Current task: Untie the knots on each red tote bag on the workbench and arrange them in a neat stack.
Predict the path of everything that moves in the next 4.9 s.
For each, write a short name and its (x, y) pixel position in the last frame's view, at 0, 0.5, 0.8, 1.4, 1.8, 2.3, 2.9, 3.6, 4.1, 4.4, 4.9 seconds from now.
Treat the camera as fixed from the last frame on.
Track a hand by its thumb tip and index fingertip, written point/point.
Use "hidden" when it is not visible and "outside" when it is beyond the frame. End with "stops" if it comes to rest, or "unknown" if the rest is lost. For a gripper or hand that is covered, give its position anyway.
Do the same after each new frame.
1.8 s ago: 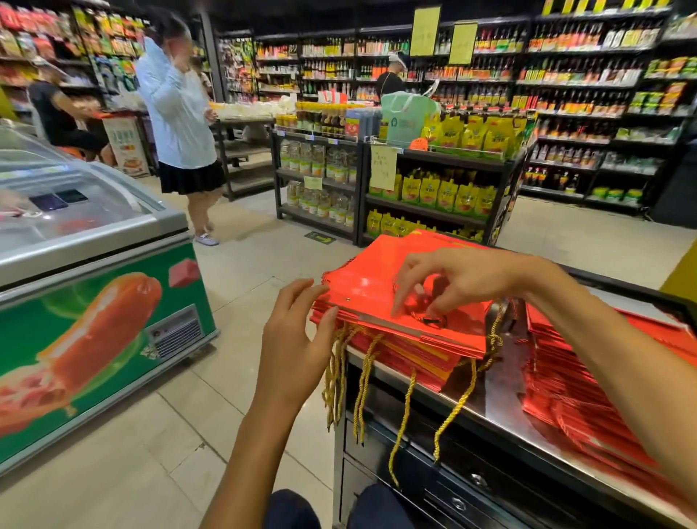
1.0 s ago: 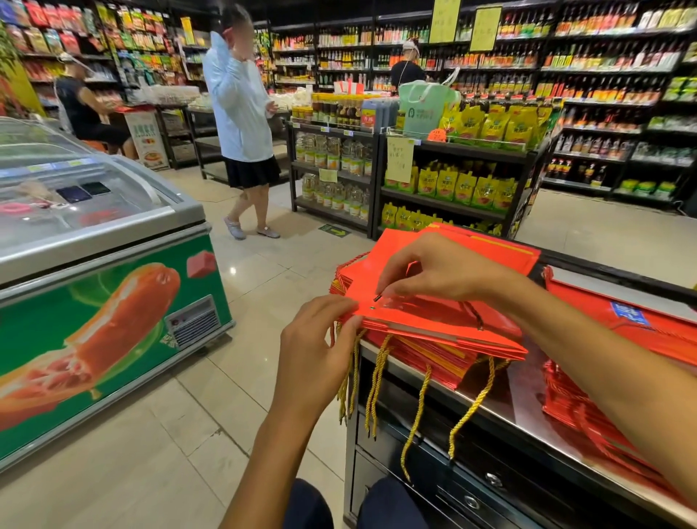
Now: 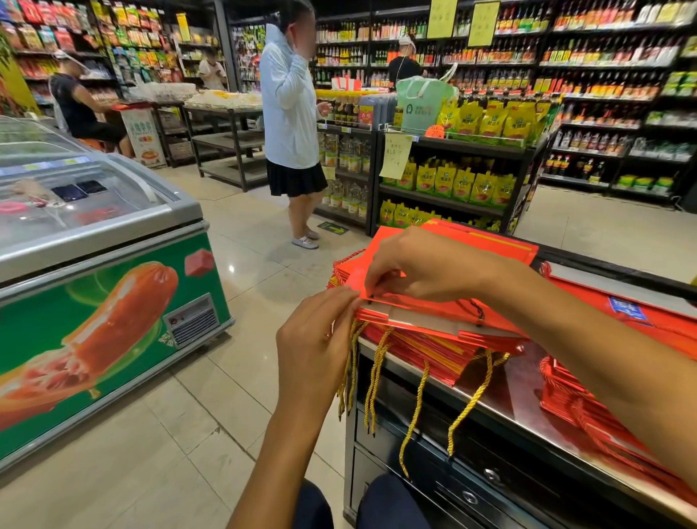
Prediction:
red paper tote bag with blue label: (430, 288) (424, 281) (420, 279) (426, 284) (425, 294) (423, 296) (403, 287) (403, 282) (414, 286) (407, 286) (405, 290)
left hand: (357, 305)/(356, 288) (348, 290)/(341, 279) (351, 290)/(355, 279) (366, 291)/(372, 286) (337, 291)/(336, 298) (339, 299)/(341, 297) (372, 282)/(348, 262) (448, 331)/(440, 316) (344, 314)/(347, 301) (339, 319)/(340, 306) (343, 326)/(342, 312)
right hand: (379, 288)/(369, 294) (369, 290)/(359, 279) (365, 281)/(349, 277) (386, 273)/(362, 270) (378, 295)/(367, 288) (371, 278)/(368, 278) (390, 276)/(385, 256) (447, 263)/(427, 267) (393, 267)/(391, 267) (427, 300)/(418, 299) (360, 270)/(369, 268)

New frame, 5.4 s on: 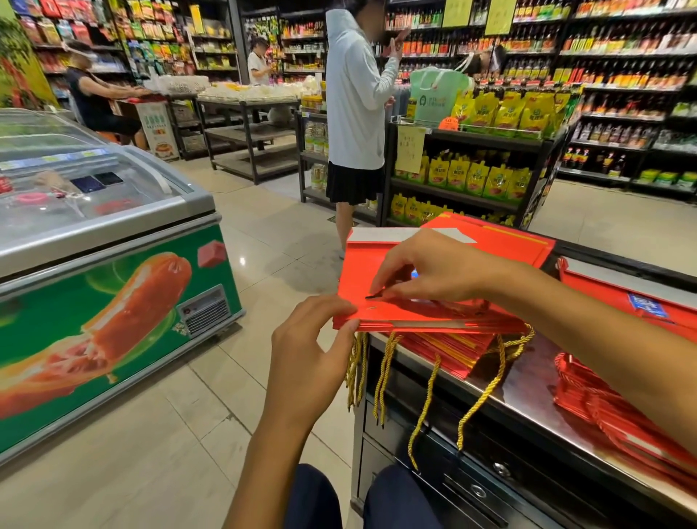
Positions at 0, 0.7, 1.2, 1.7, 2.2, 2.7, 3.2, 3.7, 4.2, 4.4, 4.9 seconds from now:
red paper tote bag with blue label: (425, 281) (425, 284) (425, 274) (420, 276) (418, 278) (411, 285) (413, 287) (413, 288) (415, 279) (464, 238) (655, 294)
left hand: (356, 318)/(356, 306) (356, 316)/(358, 309) (351, 282)/(357, 275) (367, 278)/(365, 279) (351, 283)/(363, 276) (344, 301)/(337, 297) (339, 301)/(338, 287) (343, 282)/(341, 291) (364, 266)/(351, 259) (413, 223)/(401, 214) (595, 261)/(565, 264)
right hand: (384, 296)/(371, 292) (377, 292)/(370, 302) (378, 288)/(356, 272) (375, 274)/(344, 247) (371, 272)/(345, 256) (373, 282)/(371, 281) (373, 275)/(375, 276) (432, 266)/(424, 253) (467, 252)/(483, 270) (520, 201)/(524, 235) outside

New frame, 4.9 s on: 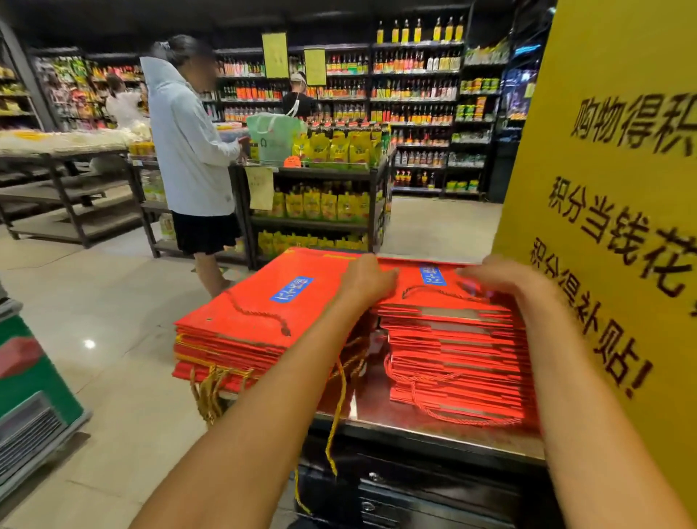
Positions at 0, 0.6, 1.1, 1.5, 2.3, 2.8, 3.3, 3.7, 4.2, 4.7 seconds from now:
red paper tote bag with blue label: (438, 286) (445, 304) (443, 296) stops
red paper tote bag with blue label: (278, 297) (278, 297) (278, 297) (298, 299) (297, 331) (301, 327) (301, 326) (297, 325) stops
left hand: (395, 271)/(379, 277) (407, 313)/(407, 315) (384, 270)/(371, 294) (245, 337)/(245, 348) (216, 384)/(215, 371) (214, 381)/(208, 365) (213, 379)/(203, 362) (210, 380)/(203, 363) (205, 374)/(200, 355) (201, 356)/(195, 353)
right hand: (458, 271)/(476, 291) (441, 318)/(458, 314) (417, 257)/(421, 265) (267, 319)/(275, 308) (202, 324)/(212, 315) (266, 323)/(263, 315) (243, 331)/(244, 327) (238, 350)/(229, 349) (224, 351)/(213, 357) (228, 347)/(212, 343)

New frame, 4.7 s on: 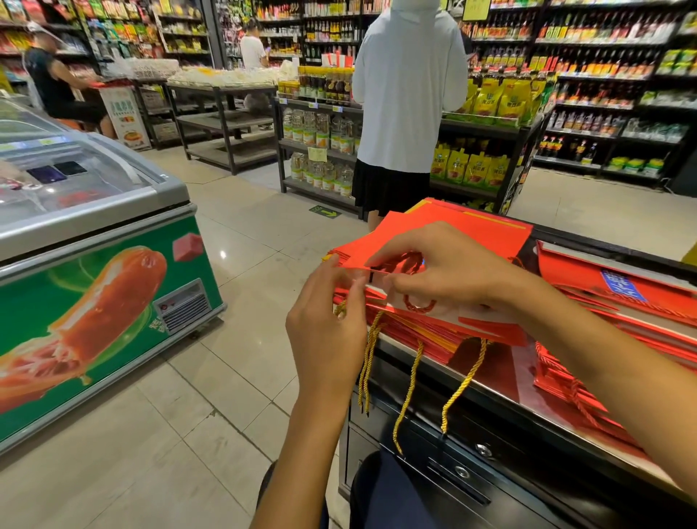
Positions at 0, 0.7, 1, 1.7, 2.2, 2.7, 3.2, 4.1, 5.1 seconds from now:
red paper tote bag with blue label: (430, 273) (428, 269) (430, 273) (429, 285) (430, 279) (390, 215) (415, 259) (416, 263) (418, 263)
left hand: (359, 279)/(354, 274) (368, 264)/(374, 264) (367, 274)/(370, 264) (343, 268)/(334, 274) (337, 280)/(366, 301) (367, 192)/(359, 171) (457, 305)/(462, 270) (344, 308)/(346, 295) (350, 304)/(348, 294)
right hand: (384, 277)/(367, 269) (386, 267)/(361, 263) (389, 260)/(362, 253) (383, 271)/(383, 273) (404, 251)/(402, 244) (412, 200)/(406, 181) (420, 241)/(413, 244) (433, 275)/(429, 271) (375, 276)/(369, 280)

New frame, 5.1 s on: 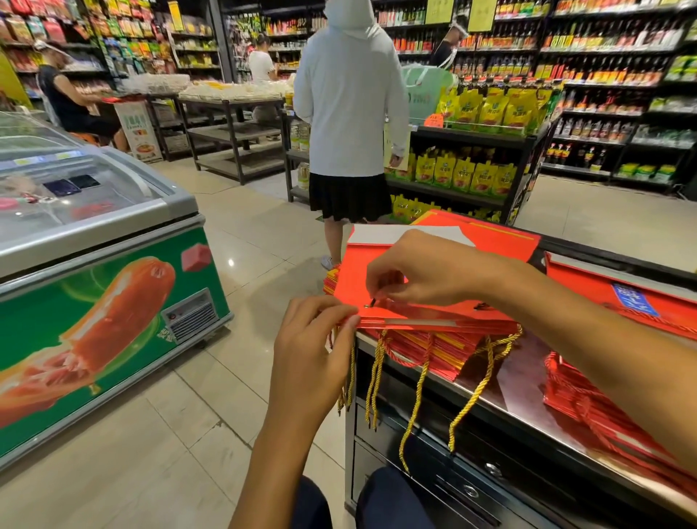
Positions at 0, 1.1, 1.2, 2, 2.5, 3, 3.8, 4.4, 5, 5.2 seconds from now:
red paper tote bag with blue label: (423, 279) (414, 274) (414, 274) (415, 277) (411, 283) (413, 284) (388, 236) (425, 272) (427, 288) (423, 290)
left hand: (354, 320)/(353, 309) (342, 287)/(337, 278) (342, 285)/(336, 277) (350, 284)/(360, 279) (337, 291)/(334, 298) (332, 296)/(332, 289) (374, 225)/(369, 189) (445, 325)/(479, 278) (387, 304)/(385, 307) (312, 303)/(313, 302)
right hand: (379, 292)/(373, 295) (373, 292)/(358, 274) (376, 288)/(358, 275) (375, 262)/(350, 256) (368, 282)/(361, 283) (371, 272)/(369, 273) (425, 191)/(415, 191) (512, 223)/(493, 208) (370, 281)/(366, 280) (346, 300)/(336, 283)

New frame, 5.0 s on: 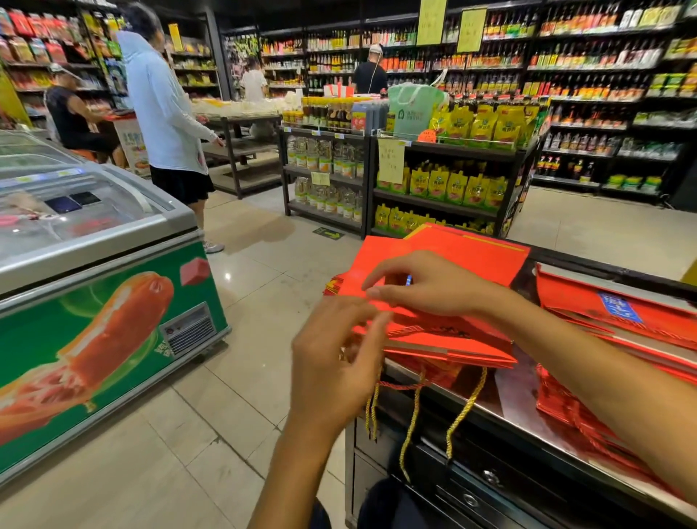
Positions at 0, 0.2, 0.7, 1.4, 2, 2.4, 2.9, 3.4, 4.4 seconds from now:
red paper tote bag with blue label: (423, 299) (417, 301) (421, 305) (415, 307) (471, 254) (636, 259) (647, 305) (649, 308) (642, 306)
red paper tote bag with blue label: (481, 253) (481, 253) (481, 253) (481, 253) (481, 253) (481, 253) (481, 253) (481, 253) (434, 287)
left hand: (384, 314)/(382, 317) (313, 314)/(314, 313) (334, 330)/(334, 315) (324, 294)/(332, 309) (389, 238)/(389, 242) (545, 231)/(521, 238) (593, 301)/(571, 311) (609, 304)/(576, 324) (391, 323)/(393, 317)
right hand: (368, 292)/(364, 291) (346, 311)/(336, 295) (365, 335)/(361, 319) (445, 276)/(450, 271) (499, 237)/(508, 257) (660, 243)/(675, 269) (616, 304)/(615, 310) (612, 315)/(622, 324) (469, 250)/(462, 236)

